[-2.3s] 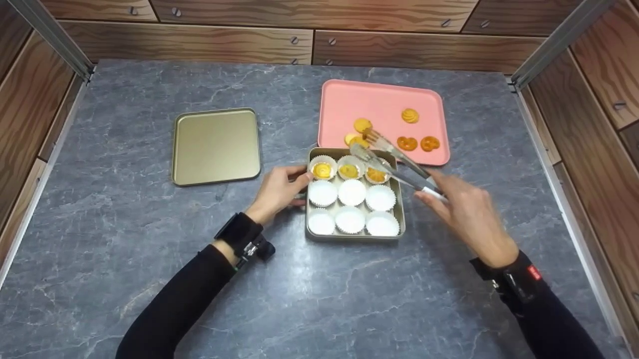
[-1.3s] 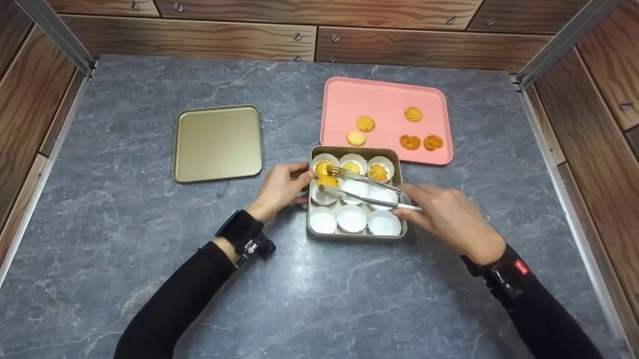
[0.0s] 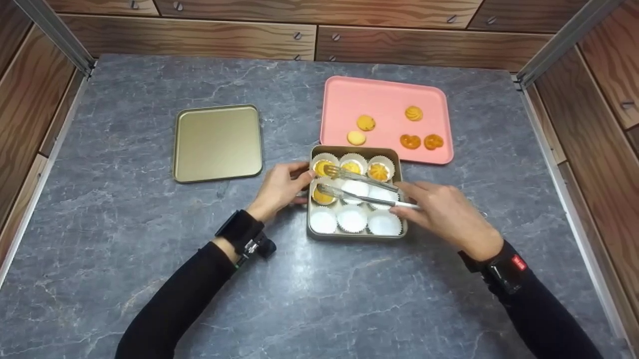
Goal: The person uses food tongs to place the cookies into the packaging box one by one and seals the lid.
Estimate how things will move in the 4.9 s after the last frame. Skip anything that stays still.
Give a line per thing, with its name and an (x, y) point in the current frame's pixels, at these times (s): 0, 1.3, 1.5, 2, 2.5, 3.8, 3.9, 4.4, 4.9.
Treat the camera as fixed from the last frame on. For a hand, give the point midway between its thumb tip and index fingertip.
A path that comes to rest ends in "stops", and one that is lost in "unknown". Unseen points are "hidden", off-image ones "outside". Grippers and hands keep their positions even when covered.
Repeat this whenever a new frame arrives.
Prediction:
metal food tongs: (371, 191) (405, 129) (404, 130) (399, 133) (398, 134) (408, 142) (408, 144) (413, 165) (410, 184)
round golden-yellow cookie: (365, 123) (365, 123) (365, 123) (365, 123) (367, 122) (379, 126) (377, 128) (373, 145) (364, 167)
right hand: (400, 204) (429, 156) (429, 157) (425, 158) (424, 159) (433, 164) (434, 168) (441, 183) (439, 198)

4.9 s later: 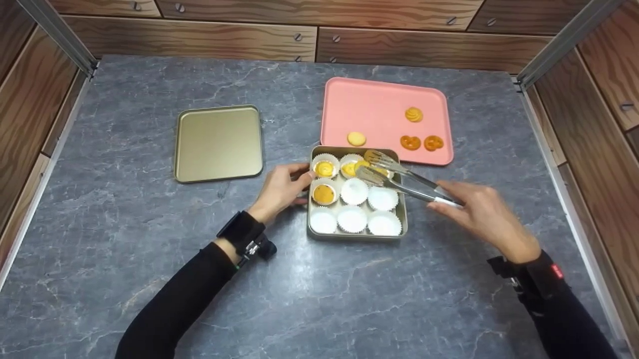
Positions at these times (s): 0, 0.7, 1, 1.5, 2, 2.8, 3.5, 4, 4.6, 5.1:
metal food tongs: (409, 184) (402, 197) (401, 199) (399, 199) (400, 197) (448, 157) (451, 142) (444, 132) stops
round golden-yellow cookie: (363, 168) (357, 185) (355, 187) (354, 189) stops
right hand: (439, 199) (429, 210) (430, 211) (428, 211) (429, 211) (471, 181) (476, 174) (465, 163) (459, 162) (458, 159)

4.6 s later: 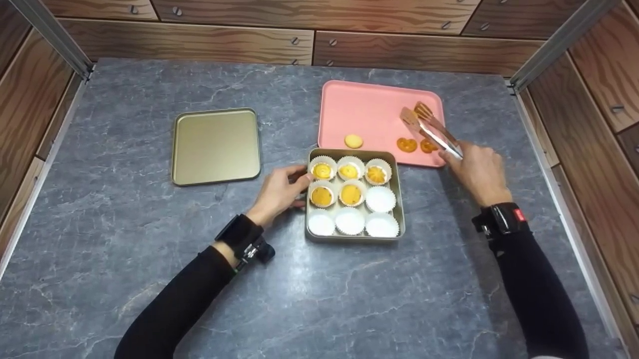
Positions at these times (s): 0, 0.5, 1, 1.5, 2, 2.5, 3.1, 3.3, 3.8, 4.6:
metal food tongs: (434, 132) (436, 133) (438, 140) (441, 147) (443, 162) (438, 183) (433, 196) (430, 196) (431, 198) (430, 182)
swirl cookie: (416, 113) (420, 114) (418, 118) (414, 123) (405, 138) (389, 166) (382, 188) (379, 191) (378, 196) (376, 200)
right hand: (455, 163) (454, 161) (456, 162) (463, 173) (468, 183) (466, 200) (462, 206) (458, 207) (453, 207) (454, 195)

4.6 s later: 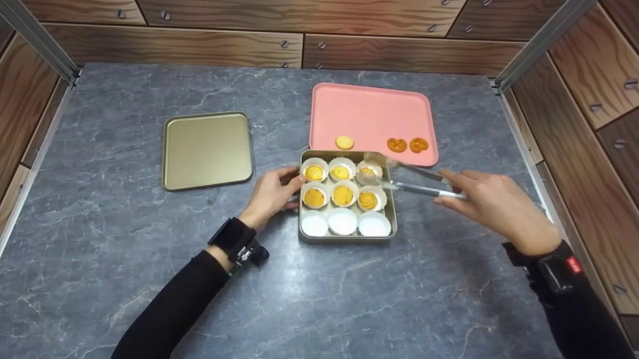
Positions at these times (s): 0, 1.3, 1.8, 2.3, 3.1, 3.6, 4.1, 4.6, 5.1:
metal food tongs: (419, 182) (435, 159) (417, 152) (408, 147) (408, 147) (411, 146) (409, 154) (393, 180) (375, 200)
pretzel-shaped cookie: (396, 145) (396, 145) (394, 141) (383, 132) (384, 130) (386, 127) (378, 131) (352, 159) (332, 188)
right hand: (443, 193) (461, 186) (437, 173) (430, 173) (428, 172) (435, 167) (433, 175) (418, 198) (403, 216)

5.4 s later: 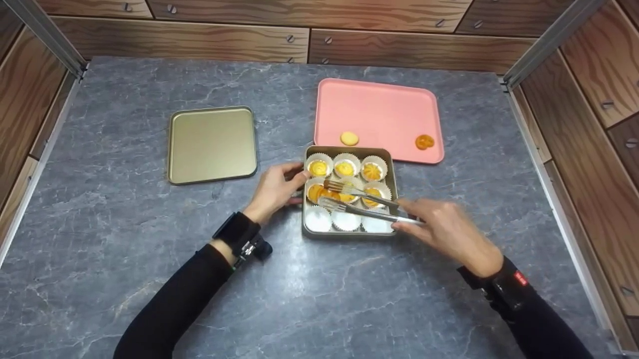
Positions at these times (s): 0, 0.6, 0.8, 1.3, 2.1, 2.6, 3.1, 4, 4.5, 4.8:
metal food tongs: (373, 205) (364, 218) (364, 219) (364, 220) (388, 181) (400, 141) (390, 137) stops
pretzel-shaped cookie: (329, 193) (319, 212) (318, 215) (318, 217) (317, 223) stops
round pale yellow cookie: (349, 139) (349, 139) (349, 139) (349, 139) (349, 139) (349, 139) (349, 139) (362, 124) stops
right hand: (401, 220) (392, 227) (391, 227) (390, 229) (413, 196) (422, 158) (418, 160) stops

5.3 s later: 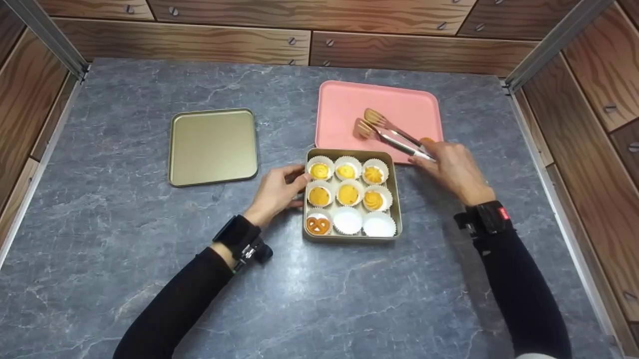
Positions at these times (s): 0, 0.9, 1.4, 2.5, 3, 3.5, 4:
metal food tongs: (397, 139) (402, 156) (400, 179) (398, 209) (396, 216) stops
round pale yellow cookie: (369, 121) (363, 137) (354, 163) (349, 206) (349, 216) stops
right hand: (420, 162) (426, 173) (424, 193) (427, 219) (424, 224) stops

